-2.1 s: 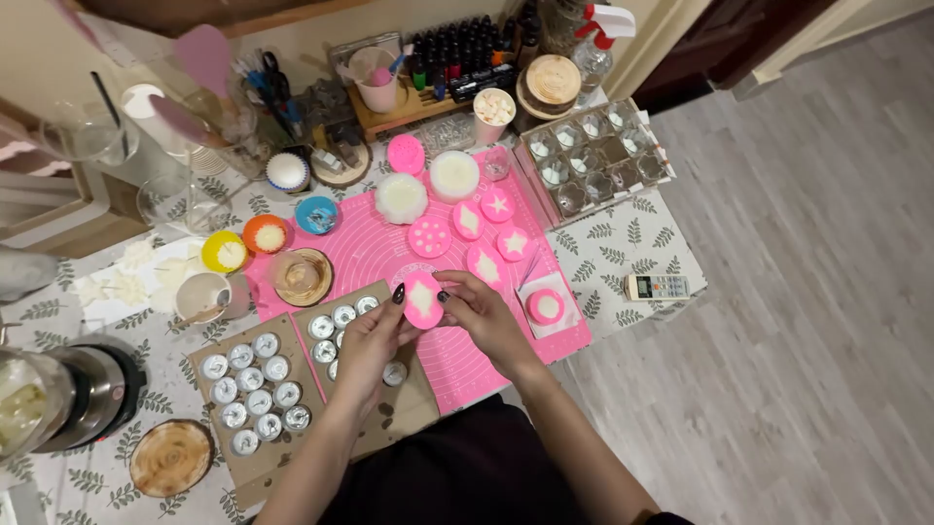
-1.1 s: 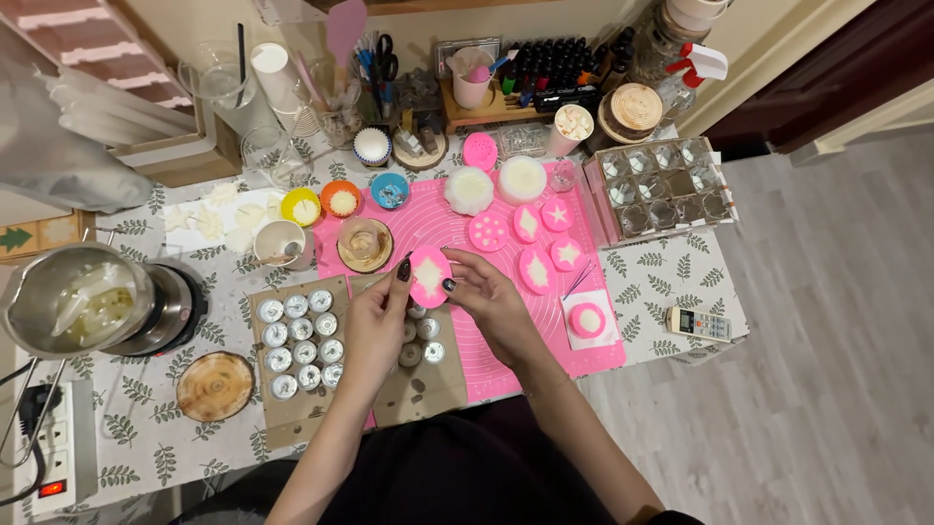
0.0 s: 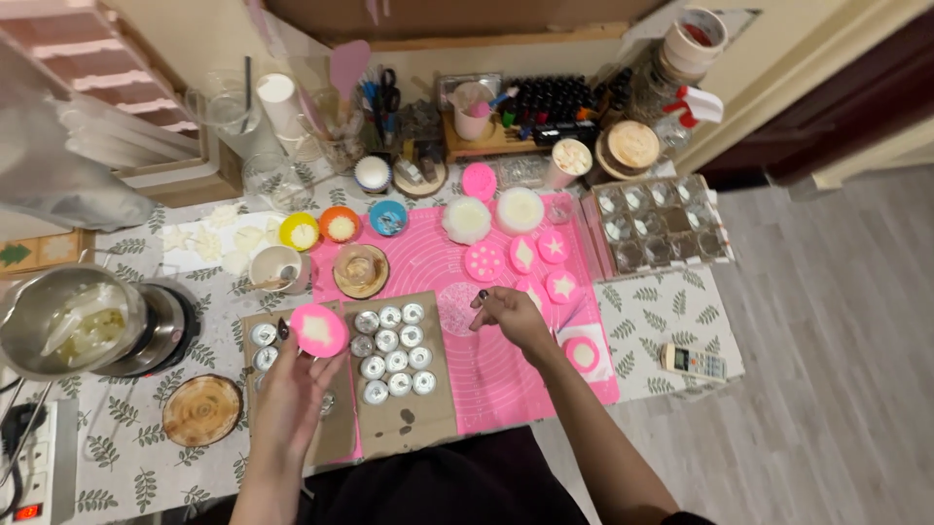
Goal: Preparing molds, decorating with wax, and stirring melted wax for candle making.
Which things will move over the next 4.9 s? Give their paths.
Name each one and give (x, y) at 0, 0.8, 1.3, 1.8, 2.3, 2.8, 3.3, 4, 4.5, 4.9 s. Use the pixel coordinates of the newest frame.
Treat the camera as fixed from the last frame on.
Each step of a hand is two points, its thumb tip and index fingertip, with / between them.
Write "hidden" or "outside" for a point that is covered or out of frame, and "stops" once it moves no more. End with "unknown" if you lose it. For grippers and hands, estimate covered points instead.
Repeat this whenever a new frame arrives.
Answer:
pink oval mold with ornate wax shape: (318, 331) (225, 335) (201, 306) (210, 277) (225, 272) (242, 274) (227, 288) (174, 367) (55, 400) (41, 395)
metal spoon: (285, 276) (278, 261) (274, 252) (282, 267) (279, 276) (279, 272) (293, 266) (127, 264) (44, 271) outside
left hand: (290, 334)/(317, 323) (190, 345)/(225, 327) (162, 310)/(204, 297) (173, 276)/(209, 275) (189, 275)/(224, 266) (211, 275)/(243, 268) (196, 291)/(231, 279) (132, 379)/(174, 356) outside/(56, 389) outside/(43, 379)
right hand: (485, 297)/(476, 305) (286, 285)/(273, 253) (284, 262)/(289, 246) (293, 276)/(296, 269) (287, 292)/(285, 281) (289, 276)/(287, 269) (324, 258)/(317, 265) (192, 256)/(174, 256) (84, 267)/(64, 266) (6, 252)/(10, 247)

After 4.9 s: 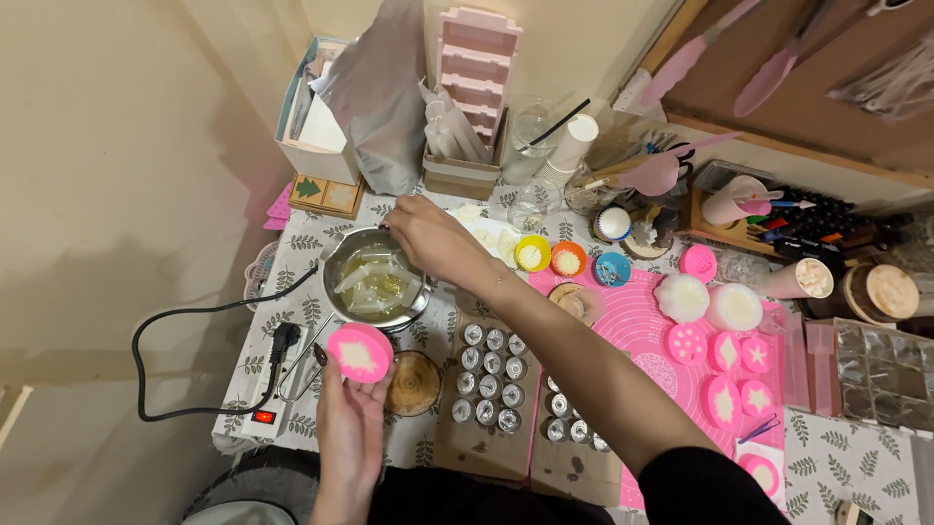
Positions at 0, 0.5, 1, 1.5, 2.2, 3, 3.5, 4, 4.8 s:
pink oval mold with ornate wax shape: (359, 353) (357, 349) (352, 346) (360, 341) (351, 331) (312, 328) (314, 324) (331, 315) (450, 307)
metal spoon: (393, 241) (402, 237) (413, 257) (434, 241) (429, 270) (413, 261) (399, 260) (471, 251) (531, 301)
left hand: (327, 358)/(357, 337) (322, 352)/(353, 332) (317, 350)/(347, 329) (326, 346)/(355, 325) (315, 337)/(344, 315) (276, 338)/(302, 312) (279, 336)/(305, 309) (298, 320)/(321, 301) (425, 303)/(441, 290)
right hand: (393, 232)/(391, 226) (397, 213)/(398, 207) (428, 248)/(419, 239) (454, 230)/(445, 222) (457, 268)/(445, 260) (440, 251)/(427, 247) (427, 273)/(415, 258) (544, 251)/(530, 244) (570, 310)/(582, 288)

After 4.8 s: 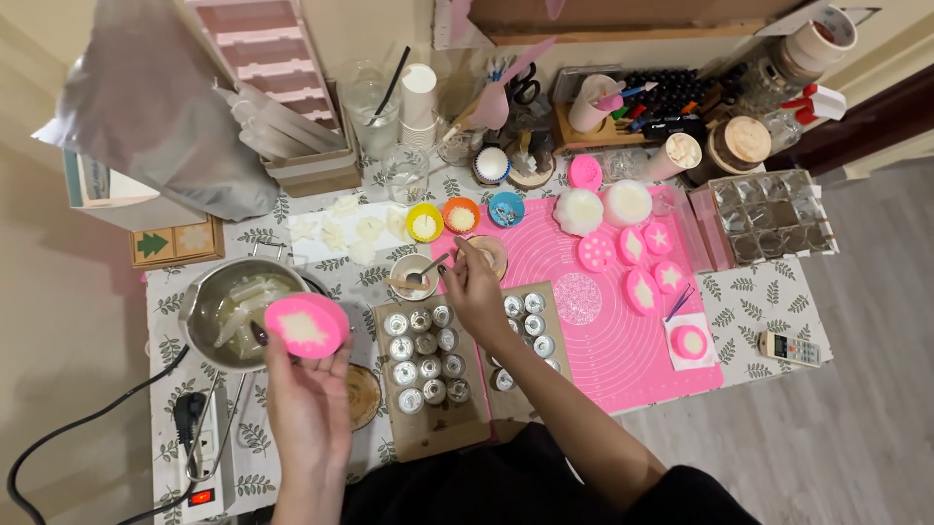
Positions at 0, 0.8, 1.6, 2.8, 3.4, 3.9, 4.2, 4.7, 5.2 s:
pink oval mold with ornate wax shape: (306, 325) (396, 314) (455, 350) (507, 306) (476, 282) (473, 273) (426, 290) (408, 294) (395, 302)
blue sculpting tool with white tips: (633, 90) (633, 90) (641, 86) (610, 264) (590, 275) (564, 292) (502, 301) (477, 290) (474, 281)
left hand: (268, 337)/(293, 310) (364, 323)/(382, 303) (423, 356)/(437, 340) (468, 311)/(485, 289) (441, 283)/(462, 272) (445, 288)/(460, 271) (399, 309)/(408, 289) (389, 310)/(393, 304) (376, 317)/(380, 312)
right hand: (447, 270)/(454, 243) (528, 289)/(526, 282) (632, 88)/(633, 86) (599, 260)/(582, 252) (563, 272)/(558, 264) (533, 291)/(532, 281) (472, 305)/(473, 298) (452, 295)/(455, 291) (448, 281)/(449, 282)

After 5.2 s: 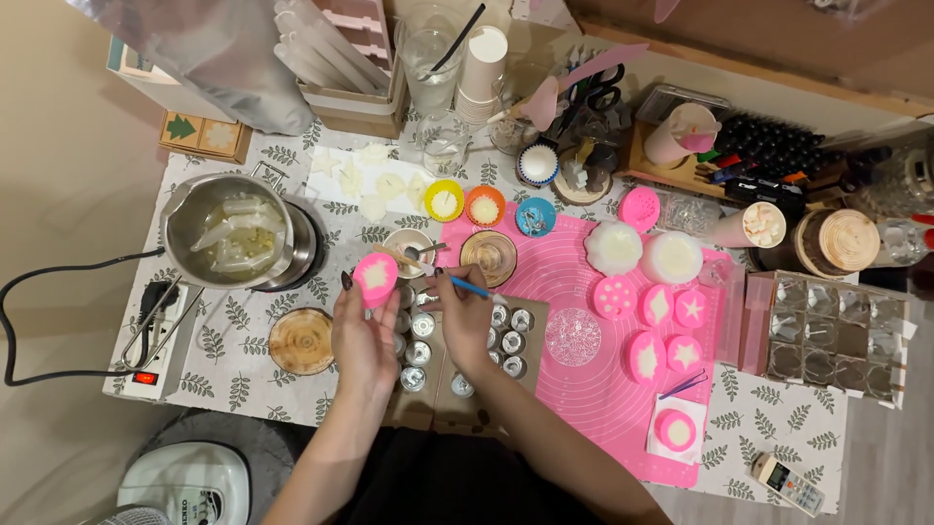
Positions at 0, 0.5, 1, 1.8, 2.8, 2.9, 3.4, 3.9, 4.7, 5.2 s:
pink oval mold with ornate wax shape: (375, 277) (376, 273) (380, 270) (415, 285) (480, 345) (491, 347) (559, 360) (586, 352) stops
pink oval mold with diamond wax shape: (658, 305) (658, 305) (658, 305) (658, 305) (658, 305) (658, 305) (658, 305) (658, 305) (672, 314) (578, 329)
blue sculpting tool with white tips: (467, 286) (483, 289) (473, 285) (595, 370) (596, 380) (596, 380) (589, 385) (697, 424) (743, 430) (743, 350)
left hand: (353, 285)/(361, 281) (355, 278)/(364, 273) (358, 275)/(366, 270) (387, 290)/(412, 277) (459, 350)/(474, 341) (471, 350)/(483, 343) (564, 345)/(556, 342) (629, 362)/(636, 332) (688, 344)/(679, 290) (579, 379)/(579, 305)
right hand: (442, 275)/(443, 276) (462, 278)/(461, 281) (451, 276)/(450, 273) (594, 351)/(594, 328) (543, 364)/(526, 353) (548, 367)/(541, 356) (573, 384)/(588, 388) (687, 428)/(680, 418) (738, 427)/(742, 404) (703, 345)/(685, 323)

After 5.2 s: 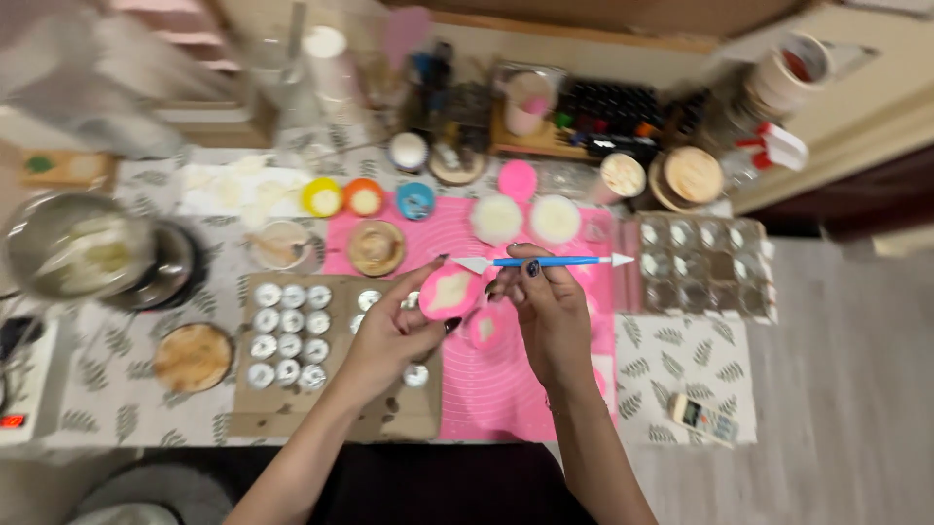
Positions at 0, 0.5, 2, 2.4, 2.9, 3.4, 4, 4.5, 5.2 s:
pink oval mold with diamond wax shape: (451, 292) (307, 264) (282, 252) (273, 256) (261, 258) (259, 259) (277, 250) (281, 243) (247, 270)
blue sculpting tool with white tips: (543, 261) (361, 241) (346, 229) (336, 235) (321, 237) (320, 241) (328, 236) (338, 235) (324, 250)
left hand: (442, 332)/(438, 265) (307, 304)/(283, 227) (287, 287)/(283, 219) (280, 286)/(278, 225) (274, 288)/(270, 231) (278, 277)/(256, 240) (286, 266)/(258, 219) (293, 264)/(265, 215) (263, 299)/(267, 267)
right hand: (524, 270)/(510, 255) (363, 244)/(345, 238) (354, 236)/(336, 240) (342, 241)/(326, 247) (327, 248)/(311, 252) (326, 246)/(313, 248) (329, 244)/(316, 246) (334, 242)/(322, 240) (322, 260)/(312, 246)

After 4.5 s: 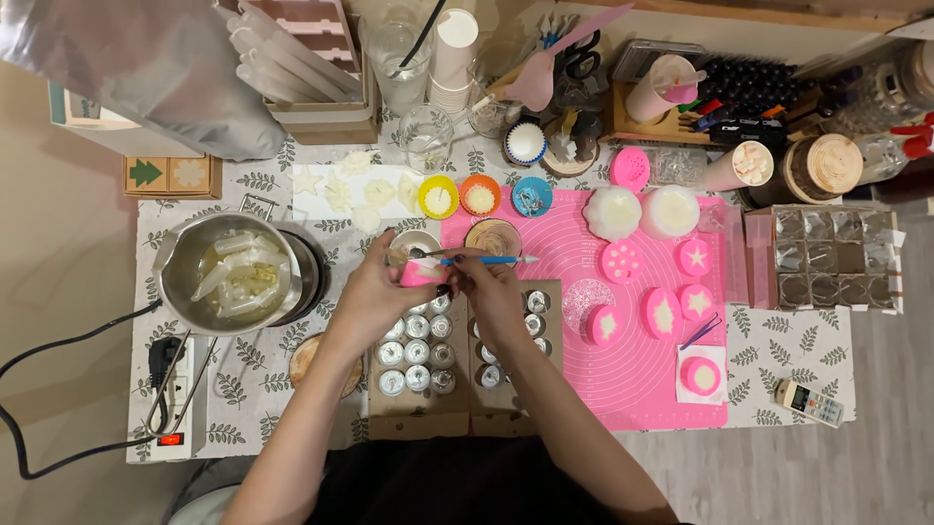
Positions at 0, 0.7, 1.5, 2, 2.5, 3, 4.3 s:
pink oval mold with diamond wax shape: (425, 273) (399, 307) (569, 287) (646, 298) (646, 298) (646, 298) hidden
pink round mold with wax star: (696, 302) (696, 302) (696, 302) (696, 302) (696, 302) (687, 303) (395, 359)
blue sculpting tool with white tips: (482, 261) (470, 279) (650, 365) (708, 394) (767, 414) (778, 399) (515, 342)
left hand: (431, 291)/(387, 232) (405, 330)/(397, 290) (553, 299)/(549, 258) (632, 323)/(609, 261) (696, 342)/(730, 287) (698, 331)/(700, 270) (428, 401)/(374, 324)
right hand: (464, 262)/(450, 258) (455, 283)/(442, 267) (637, 347)/(634, 330) (701, 380)/(707, 363) (757, 408)/(765, 392) (765, 389)/(769, 370) (491, 338)/(479, 327)

